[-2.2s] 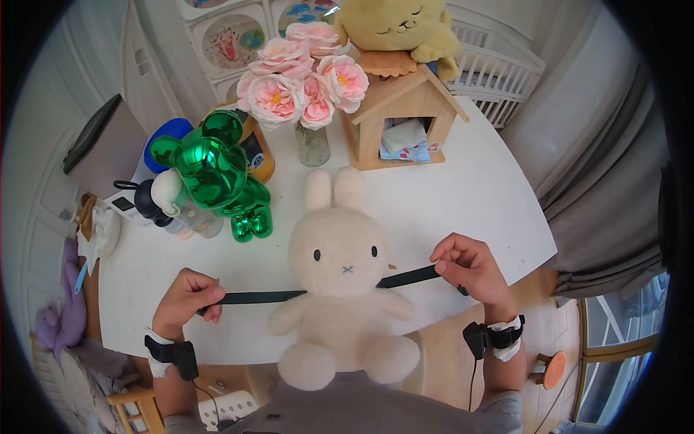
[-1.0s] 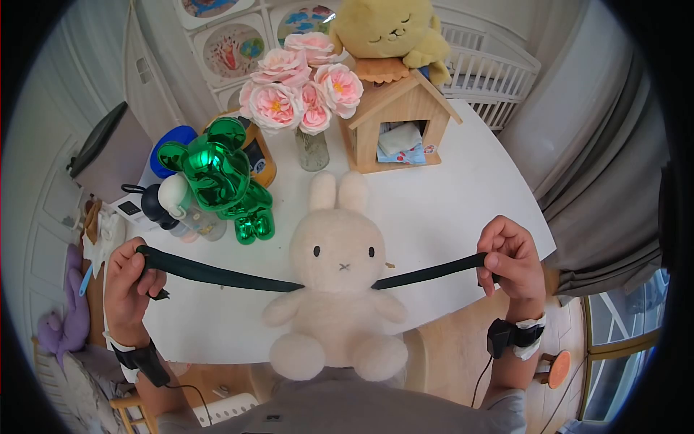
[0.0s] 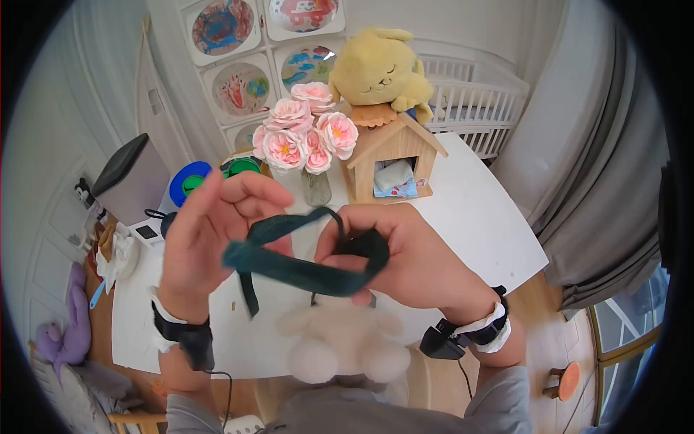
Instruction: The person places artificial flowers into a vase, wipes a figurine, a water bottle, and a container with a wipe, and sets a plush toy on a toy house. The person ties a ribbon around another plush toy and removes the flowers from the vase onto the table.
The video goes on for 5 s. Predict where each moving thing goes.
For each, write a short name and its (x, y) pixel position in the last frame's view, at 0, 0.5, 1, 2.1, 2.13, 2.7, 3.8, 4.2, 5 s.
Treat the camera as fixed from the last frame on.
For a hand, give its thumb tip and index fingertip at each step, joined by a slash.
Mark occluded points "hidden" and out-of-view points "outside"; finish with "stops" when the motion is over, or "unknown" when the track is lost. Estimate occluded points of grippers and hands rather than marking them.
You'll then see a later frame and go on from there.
dark green ribbon: (314, 277) (390, 252) (404, 283) (345, 290) (345, 290) (341, 291) (332, 288) (338, 289) (332, 290)
left hand: (260, 207)/(301, 209) (333, 282)/(328, 303) (334, 273)/(341, 291) (339, 285)/(352, 295) (339, 287)/(351, 296) (334, 294)/(336, 294) (324, 298)/(320, 291) (326, 300)/(320, 294) (327, 303)/(325, 295)
right hand: (329, 271)/(328, 265) (438, 226)/(433, 221) (522, 253)/(521, 243) (358, 286)/(354, 271) (358, 288)/(355, 274) (355, 300)/(357, 290) (342, 293)/(325, 280) (374, 274)/(362, 261) (355, 292)/(329, 276)

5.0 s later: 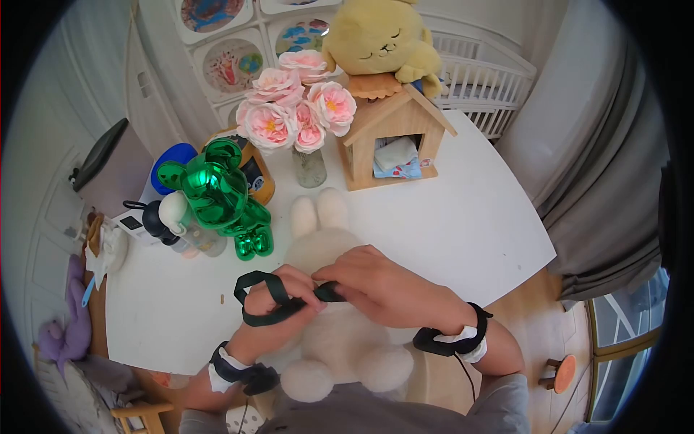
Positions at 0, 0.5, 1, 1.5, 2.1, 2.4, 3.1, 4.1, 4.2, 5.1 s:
dark green ribbon: (324, 293) (330, 311) (340, 307) (342, 304) (357, 296) (359, 297) (363, 302) (318, 305) (314, 303) (328, 306)
left hand: (319, 307)/(316, 299) (249, 299)/(277, 322) (270, 305)/(297, 321) (277, 307)/(307, 323) (273, 302)/(294, 317) (269, 299)/(290, 317) (331, 303)/(332, 283) (317, 292)/(345, 310) (306, 286)/(340, 306) (321, 308)/(319, 299)
right hand: (351, 296)/(321, 278) (394, 300)/(374, 290) (418, 288)/(405, 281) (388, 271)/(369, 271) (429, 253)/(414, 262) (434, 263)/(419, 263) (436, 331)/(420, 308) (323, 244)/(307, 229) (337, 232)/(325, 218) (331, 285)/(306, 276)

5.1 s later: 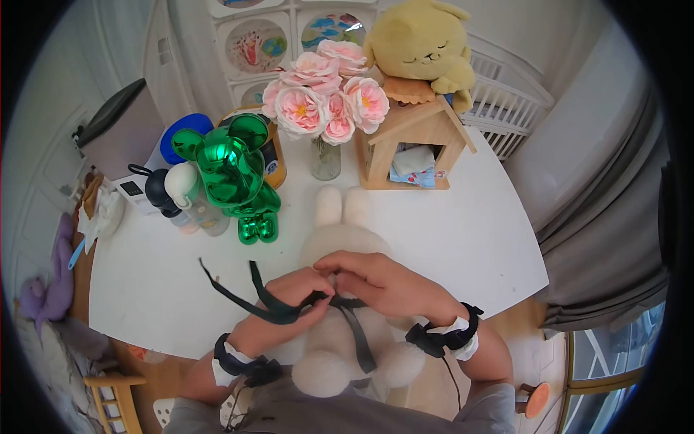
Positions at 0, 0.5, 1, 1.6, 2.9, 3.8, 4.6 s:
left hand: (328, 304)/(328, 294) (322, 298)/(320, 290) (322, 305)/(309, 293) (293, 300)/(295, 308) (319, 293)/(310, 282) (341, 298)/(336, 288) (331, 297)/(335, 298)
right hand: (344, 282)/(319, 270) (336, 286)/(321, 280) (339, 299)/(323, 292) (353, 282)/(347, 274) (361, 292)/(351, 275) (354, 290)/(341, 275) (370, 363)/(355, 358)

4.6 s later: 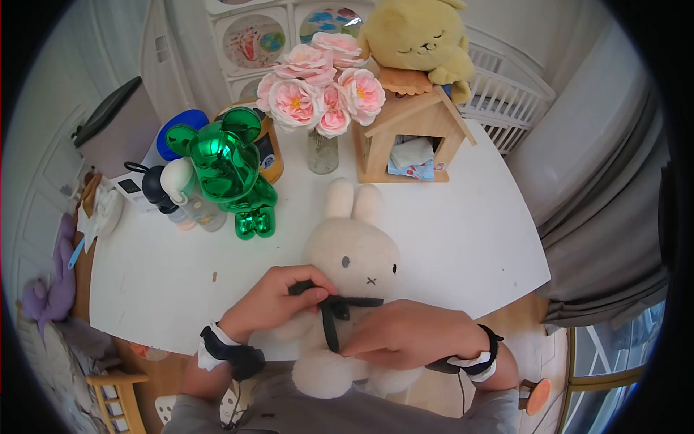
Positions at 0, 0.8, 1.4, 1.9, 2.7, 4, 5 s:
dark green ribbon: (333, 304) (326, 292) (321, 293) (322, 299) (327, 300) (341, 311) (339, 316)
left hand: (326, 292)/(331, 293) (312, 284)/(312, 278) (312, 284)/(300, 280) (307, 308)/(298, 298) (302, 315)/(308, 308) (280, 279)/(284, 280) (324, 321)/(324, 295)
right hand: (366, 360)/(351, 355) (344, 285)/(315, 265) (334, 287)/(318, 279) (351, 280)/(343, 268) (345, 258)/(338, 237) (383, 324)/(367, 312) (376, 319)/(379, 295)

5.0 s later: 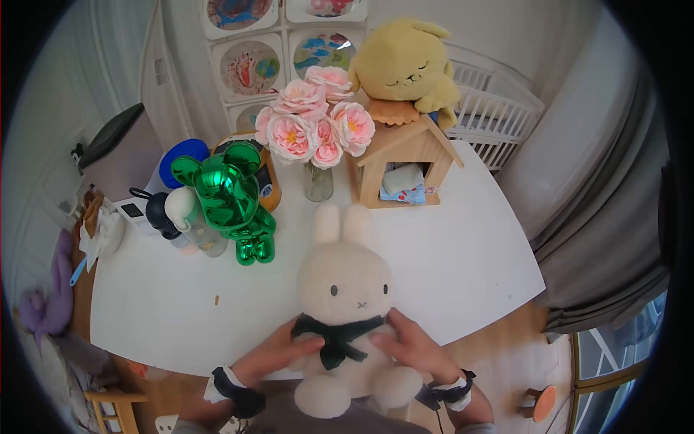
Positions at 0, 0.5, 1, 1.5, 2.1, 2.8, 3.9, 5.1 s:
white rabbit plush: (346, 312) (407, 248) (407, 192) (415, 206) (411, 201) stops
dark green ribbon: (337, 335) (374, 298) (394, 231) (404, 247) (399, 237) stops
left hand: (323, 340)/(323, 316) (360, 291)/(361, 241) (382, 226)/(382, 202) (390, 242)/(391, 219) (385, 238)/(380, 213) (219, 346)/(197, 318) (212, 339)/(190, 316) (210, 343)/(188, 325)
right hand: (372, 337)/(375, 315) (417, 292)/(423, 256) (426, 223)/(433, 190) (435, 235)/(441, 208) (432, 232)/(438, 212) (440, 310)/(454, 292) (420, 313)/(419, 307) (419, 318)/(419, 313)

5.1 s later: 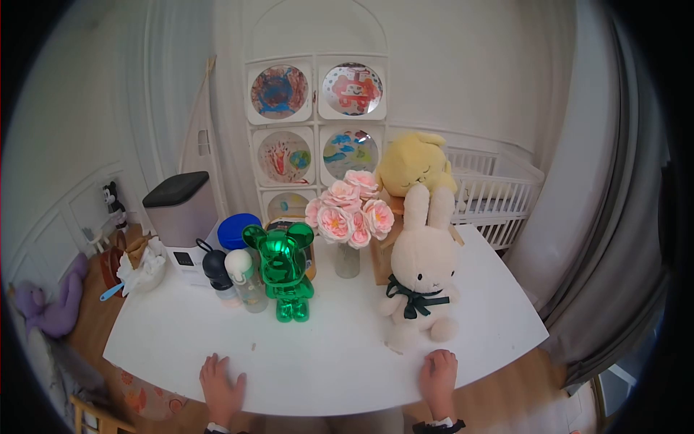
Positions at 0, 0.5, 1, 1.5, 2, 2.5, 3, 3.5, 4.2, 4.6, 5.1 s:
shiny green bear figurine: (285, 269) (285, 269) (285, 269) (285, 269) (292, 276) (308, 289) stops
baby bottle with dark cap: (221, 277) (221, 277) (221, 277) (221, 277) (221, 277) (221, 277) (210, 276) (211, 301) (198, 284) stops
baby bottle with white cap: (246, 280) (246, 280) (246, 280) (246, 280) (246, 280) (246, 280) (246, 280) (246, 280) (246, 280) (204, 279) (187, 296)
left hand: (243, 378)/(224, 360) (242, 379)/(228, 360) (248, 377)/(232, 352) (289, 302)/(266, 272) (297, 306)/(270, 283) (215, 281)/(190, 256) (217, 275)/(187, 256) (200, 282)/(192, 293) (234, 286)/(208, 257) (218, 282)/(191, 265) (200, 296)/(173, 284)
right hand: (430, 364)/(429, 359) (427, 363)/(426, 358) (343, 379)/(339, 360) (286, 292)/(307, 262) (283, 298)/(292, 268) (295, 314)/(306, 285) (297, 315)/(310, 284) stops

